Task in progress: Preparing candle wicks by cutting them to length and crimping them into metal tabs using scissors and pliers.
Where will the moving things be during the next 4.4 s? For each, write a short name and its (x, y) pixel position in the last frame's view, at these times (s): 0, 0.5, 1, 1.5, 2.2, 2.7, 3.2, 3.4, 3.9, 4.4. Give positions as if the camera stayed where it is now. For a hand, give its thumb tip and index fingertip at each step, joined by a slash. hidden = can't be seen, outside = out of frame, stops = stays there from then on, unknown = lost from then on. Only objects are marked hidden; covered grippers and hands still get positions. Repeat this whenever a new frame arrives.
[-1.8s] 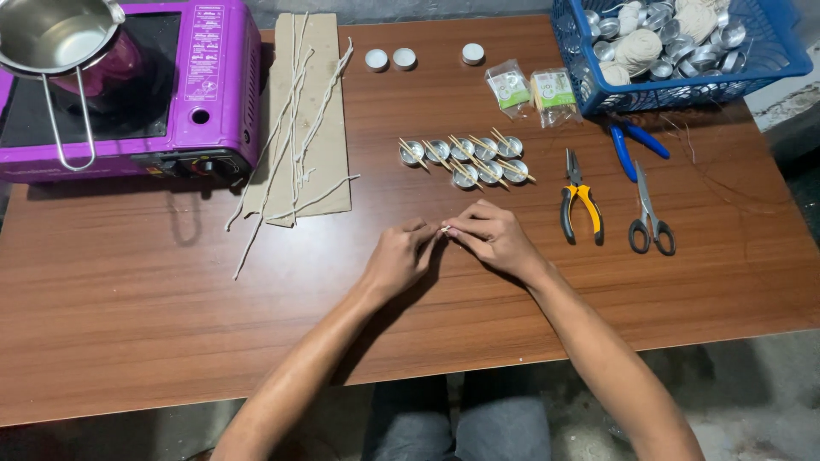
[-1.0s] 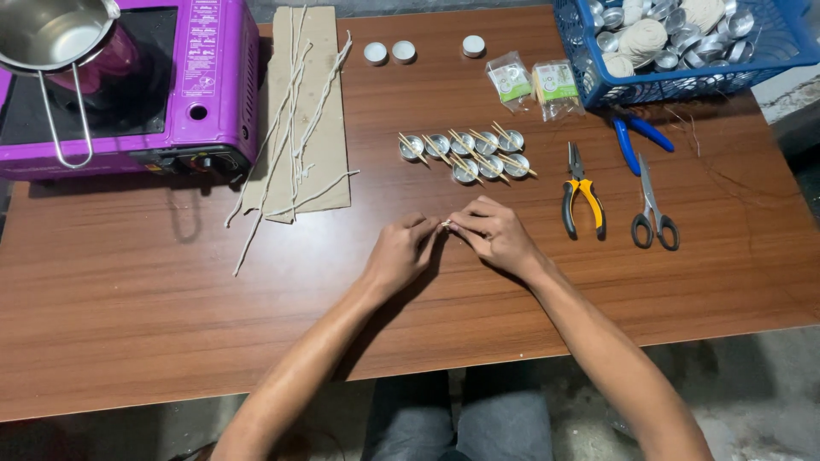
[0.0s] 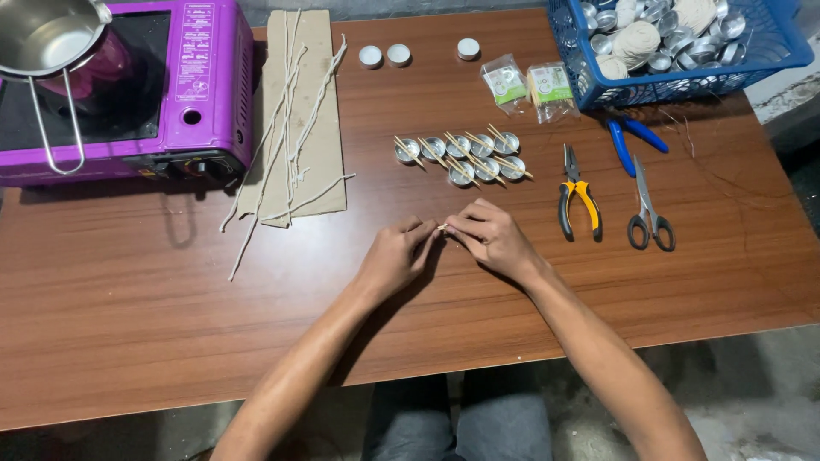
right hand: (449, 228)/(442, 224) (446, 228)/(440, 224) (446, 229)/(438, 221) (446, 231)/(439, 226) (446, 229)/(438, 225) (523, 166)/(519, 158) (588, 124)/(597, 108) (589, 127)/(594, 122) (595, 131)/(591, 127) (609, 196)/(610, 195)

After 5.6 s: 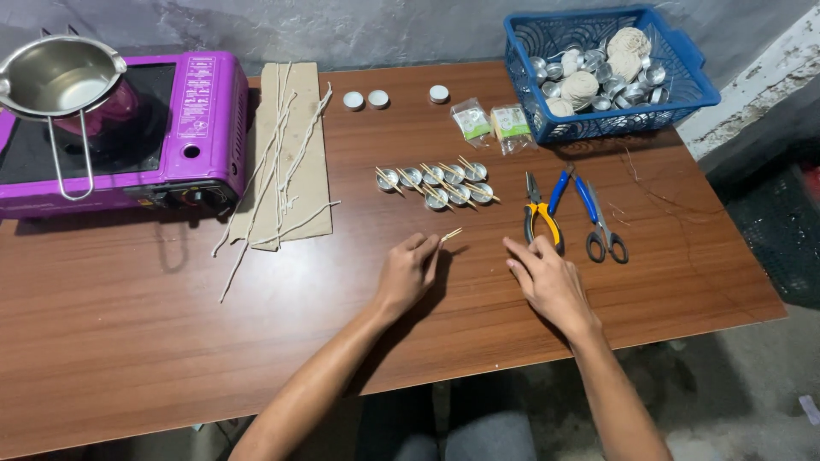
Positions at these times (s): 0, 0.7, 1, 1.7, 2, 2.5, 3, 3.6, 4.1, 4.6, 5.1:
wooden toothpick pair with wick: (450, 236) (457, 245) (460, 247) (462, 255) (464, 254) (460, 254) stops
left hand: (440, 248)/(443, 249) (447, 256)/(450, 256) (449, 259)/(452, 260) (448, 265)/(456, 264) (448, 264)/(456, 262) (452, 267)/(458, 263) (450, 266)/(458, 263) stops
right hand: (512, 263)/(505, 250) (497, 254)/(495, 234) (482, 256)/(476, 247) (469, 261)/(463, 245) (468, 262)/(461, 246) (470, 258)/(465, 247) (467, 261)/(462, 249) (467, 258)/(463, 248) (465, 252)/(462, 249) (466, 257)/(464, 253) (466, 264)/(462, 251)

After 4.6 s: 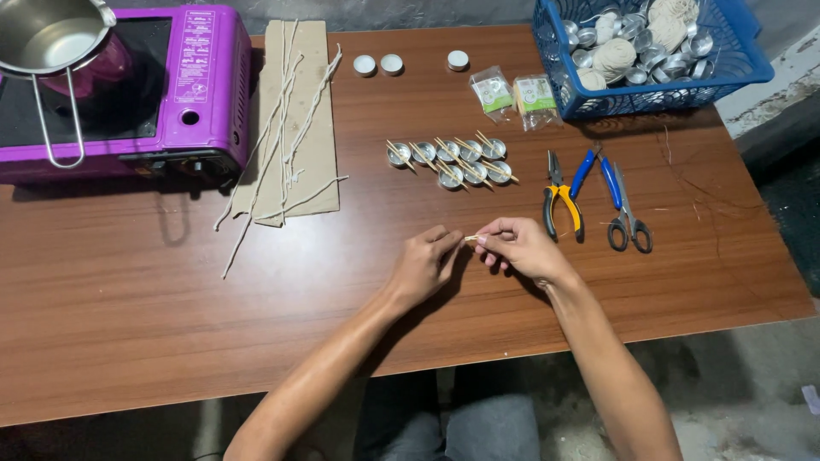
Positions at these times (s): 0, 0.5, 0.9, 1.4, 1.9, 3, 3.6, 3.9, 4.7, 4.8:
left hand: (464, 248)/(467, 250) (462, 244)/(466, 245) (457, 241)/(466, 240) (460, 247)/(464, 249) (450, 258)/(447, 255) (450, 251)/(451, 250) (454, 248)/(450, 250) (457, 249)/(448, 256) (456, 254)/(447, 265) (454, 254)/(446, 264)

